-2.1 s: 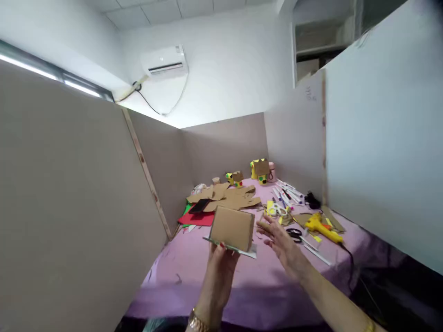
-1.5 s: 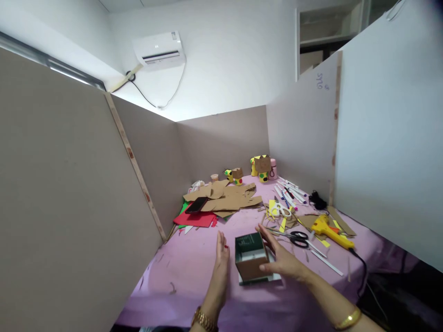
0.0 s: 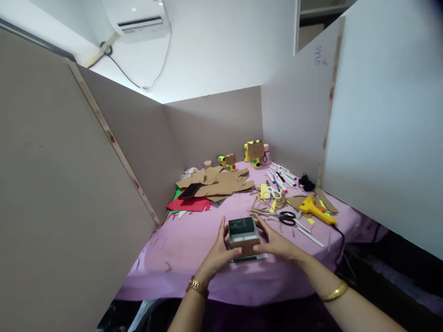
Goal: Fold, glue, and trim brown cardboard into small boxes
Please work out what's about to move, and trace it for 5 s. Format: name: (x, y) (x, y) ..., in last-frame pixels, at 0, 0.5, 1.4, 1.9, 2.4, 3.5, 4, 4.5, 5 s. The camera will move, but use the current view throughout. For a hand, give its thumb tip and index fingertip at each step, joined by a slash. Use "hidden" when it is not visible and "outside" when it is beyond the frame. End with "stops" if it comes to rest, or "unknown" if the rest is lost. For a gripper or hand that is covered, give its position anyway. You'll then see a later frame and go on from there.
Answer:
small open cardboard box with green and white inside: (244, 239) (239, 236) (232, 232) stops
left hand: (243, 247)/(222, 216) (228, 230)/(218, 214) (221, 233)/(200, 220) (206, 238)/(199, 230) (208, 238)/(204, 231) (208, 240)/(205, 234) (205, 241)/(201, 237) (206, 241)/(203, 239) (213, 225)/(203, 217)
right hand: (254, 233)/(250, 219) (254, 223)/(251, 212) (262, 226)/(260, 221) (259, 229)/(257, 224) (258, 229)/(257, 225) (259, 230)/(257, 227) (258, 235)/(251, 234) (265, 240)/(261, 249) (240, 213)/(238, 204)

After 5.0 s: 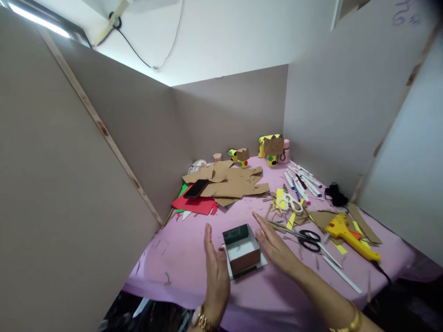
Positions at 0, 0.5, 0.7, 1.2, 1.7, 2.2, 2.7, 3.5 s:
small open cardboard box with green and white inside: (242, 250) (242, 250) (244, 250) (242, 254) (244, 251) (246, 255) (245, 264) (244, 266)
left hand: (219, 247)/(208, 229) (217, 234)/(216, 224) (218, 230)/(219, 219) (221, 227)/(221, 215) (230, 245)/(222, 228) (221, 247)/(218, 231) (218, 249)/(215, 236) (217, 247)/(216, 237)
right hand: (253, 233)/(250, 218) (247, 221)/(244, 215) (246, 224)/(245, 216) (236, 234)/(234, 221) (242, 247)/(239, 223) (238, 243)/(241, 213) (225, 257)/(220, 236) (223, 253)/(219, 233)

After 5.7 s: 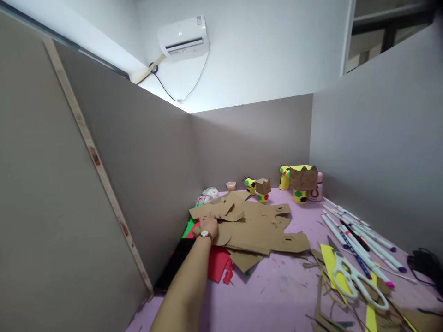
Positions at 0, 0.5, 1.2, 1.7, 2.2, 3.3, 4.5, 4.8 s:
folded brown cardboard sheet: hidden (248, 261) outside outside outside outside outside hidden

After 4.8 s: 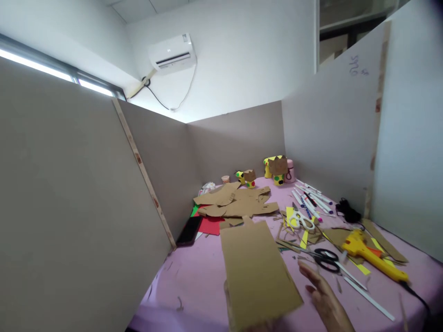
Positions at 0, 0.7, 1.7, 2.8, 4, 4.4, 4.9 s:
small open cardboard box with green and white inside: (260, 285) (260, 285) (260, 285) (252, 269) (286, 312) (294, 312) (291, 301)
folded brown cardboard sheet: (258, 272) hidden (255, 266) (218, 231) stops
right hand: (309, 285)/(299, 267) (308, 279)/(298, 265) (253, 271)/(245, 251) (266, 272)/(259, 253) outside/(305, 261) (322, 288)/(305, 264) (321, 298)/(316, 273)

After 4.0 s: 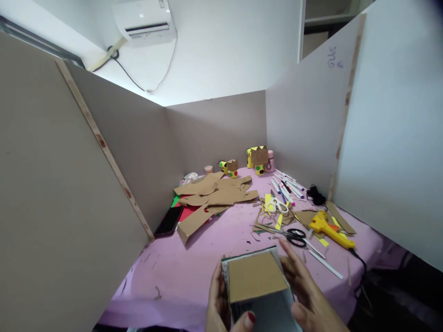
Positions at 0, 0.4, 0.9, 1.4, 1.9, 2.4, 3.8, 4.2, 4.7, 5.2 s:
small open cardboard box with green and white inside: (258, 290) (265, 290) (264, 280) (268, 298) (260, 298) (239, 263) (246, 280) stops
folded brown cardboard sheet: (197, 220) (197, 220) (197, 220) (197, 220) (197, 220) (197, 220) (250, 249) (251, 249) (252, 251) (231, 240)
left hand: (244, 305)/(228, 256) (242, 296)/(236, 259) (242, 312)/(218, 268) (242, 284)/(240, 249) (247, 317)/(238, 264) (220, 241)/(212, 233) (246, 275)/(240, 245) (256, 272)/(245, 240) (252, 276)/(249, 240) (213, 237)/(224, 233)
right hand: (296, 309)/(278, 243) (291, 265)/(278, 246) (290, 274)/(287, 252) (282, 304)/(271, 256) (292, 315)/(268, 261) (264, 282)/(262, 253) (275, 256)/(264, 257) (265, 248)/(262, 254) (264, 252)/(261, 257) (275, 252)/(270, 235)

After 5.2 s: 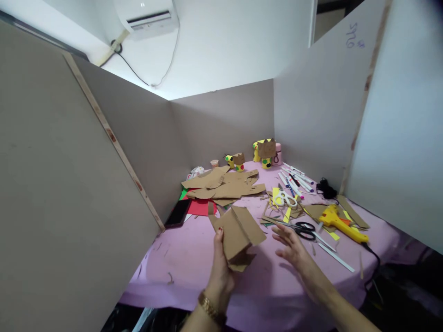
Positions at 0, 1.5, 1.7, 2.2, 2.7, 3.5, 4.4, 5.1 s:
small open cardboard box with green and white inside: (241, 262) (252, 270) (253, 275) (260, 271) (260, 273) hidden hidden hidden
folded brown cardboard sheet: (239, 231) (247, 245) (249, 246) (255, 246) (247, 251) (246, 269) (248, 257) (252, 249)
left hand: (221, 228)/(232, 224) (243, 279)/(243, 230) (242, 280)/(243, 230) (256, 283)/(246, 231) (260, 289)/(247, 232) (243, 241)/(247, 221) (252, 283)/(235, 226) (250, 271)/(242, 228)
right hand: (283, 244)/(277, 227) (256, 276)/(256, 226) (264, 290)/(270, 231) (272, 268)/(264, 235) (254, 256)/(250, 217) (242, 256)/(237, 236) (244, 250)/(237, 232) unknown

